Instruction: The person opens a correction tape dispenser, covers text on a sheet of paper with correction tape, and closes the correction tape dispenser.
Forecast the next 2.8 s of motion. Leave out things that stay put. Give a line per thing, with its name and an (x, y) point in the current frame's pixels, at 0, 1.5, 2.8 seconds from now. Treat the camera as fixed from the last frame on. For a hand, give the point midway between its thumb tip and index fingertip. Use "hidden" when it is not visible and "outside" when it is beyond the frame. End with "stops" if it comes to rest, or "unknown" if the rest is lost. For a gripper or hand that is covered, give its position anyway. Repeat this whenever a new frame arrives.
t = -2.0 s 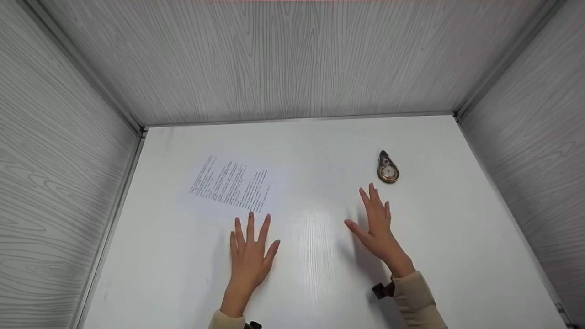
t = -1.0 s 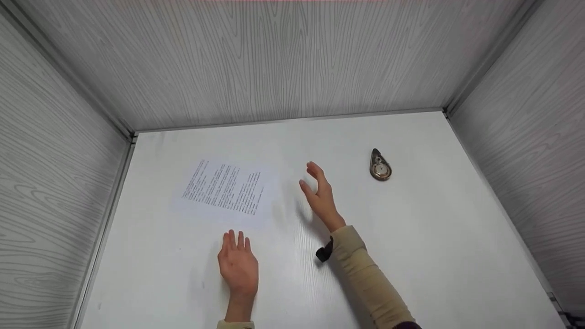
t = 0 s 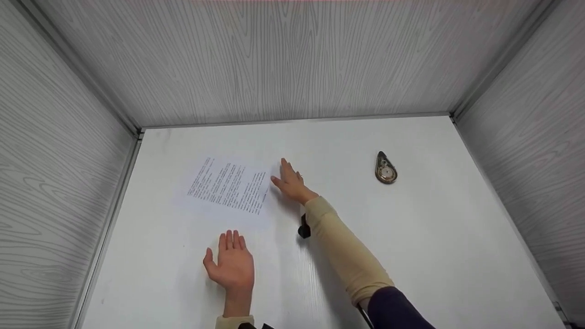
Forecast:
printed sheet of paper: (229, 186) (235, 182) (245, 172)
left hand: (211, 235) (219, 219) (240, 198)
right hand: (274, 163) (277, 173) (288, 175)

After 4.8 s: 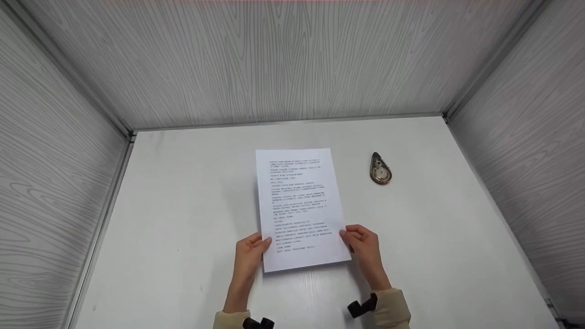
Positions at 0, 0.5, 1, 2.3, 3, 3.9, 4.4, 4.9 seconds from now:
printed sheet of paper: (300, 207) (303, 217) stops
right hand: (338, 227) (339, 233) (337, 233) (357, 215) (374, 182) (381, 163) (372, 163) (373, 165)

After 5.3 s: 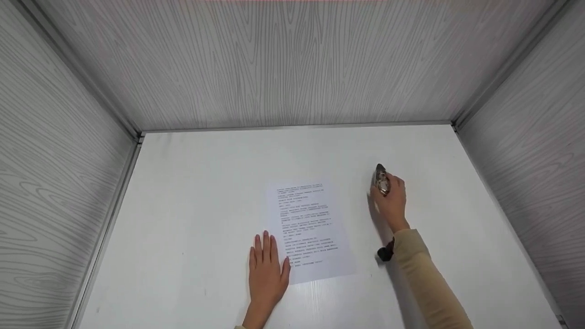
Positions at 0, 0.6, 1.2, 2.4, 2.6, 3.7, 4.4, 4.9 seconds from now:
correction tape dispenser: (382, 182) (367, 198) (347, 223) (325, 258) stops
small dark dispenser cap: (380, 167) (361, 179) (337, 202) (313, 234) (313, 236) (312, 236) (308, 238) (304, 237)
left hand: (276, 242) (277, 243) (277, 242) (274, 234) (286, 225) (309, 230) (307, 232) (303, 231)
right hand: (375, 176) (359, 192) (337, 218) (313, 252) (312, 254) stops

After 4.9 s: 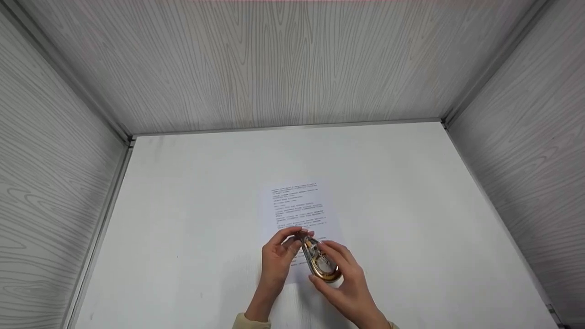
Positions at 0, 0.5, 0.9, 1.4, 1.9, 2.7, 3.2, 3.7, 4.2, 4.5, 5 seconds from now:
correction tape dispenser: (320, 260) (324, 259) (326, 257) (328, 256) (328, 257) (329, 258) (331, 257) (333, 255) (333, 252) (331, 252) (324, 254)
small dark dispenser cap: (300, 236) (285, 232) (279, 233) (273, 239) (259, 243) (242, 229) stops
left hand: (298, 230) (282, 226) (278, 228) (273, 233) (262, 235) (244, 220) (241, 220) (237, 218) (271, 221) (295, 227) (306, 231)
right hand: (308, 255) (311, 253) (313, 252) (315, 251) (315, 252) (317, 252) (317, 252) (319, 250) (320, 247) (319, 247) (315, 250)

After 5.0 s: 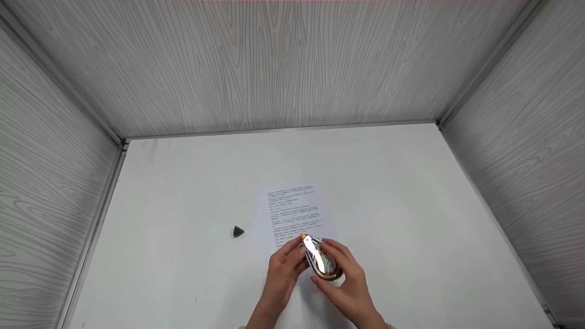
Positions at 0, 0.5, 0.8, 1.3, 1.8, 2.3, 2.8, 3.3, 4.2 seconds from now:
correction tape dispenser: (320, 258) (319, 260) (318, 256) (315, 247) (322, 251) (326, 250) (335, 239) (330, 226) (327, 213)
left hand: (302, 235) (305, 239) (302, 239) (298, 240) (311, 249) (304, 249) (289, 251) (285, 247) (286, 246)
right hand: (310, 255) (312, 257) (317, 251) (321, 240) (326, 236) (328, 235) (336, 226) (330, 212) (323, 201)

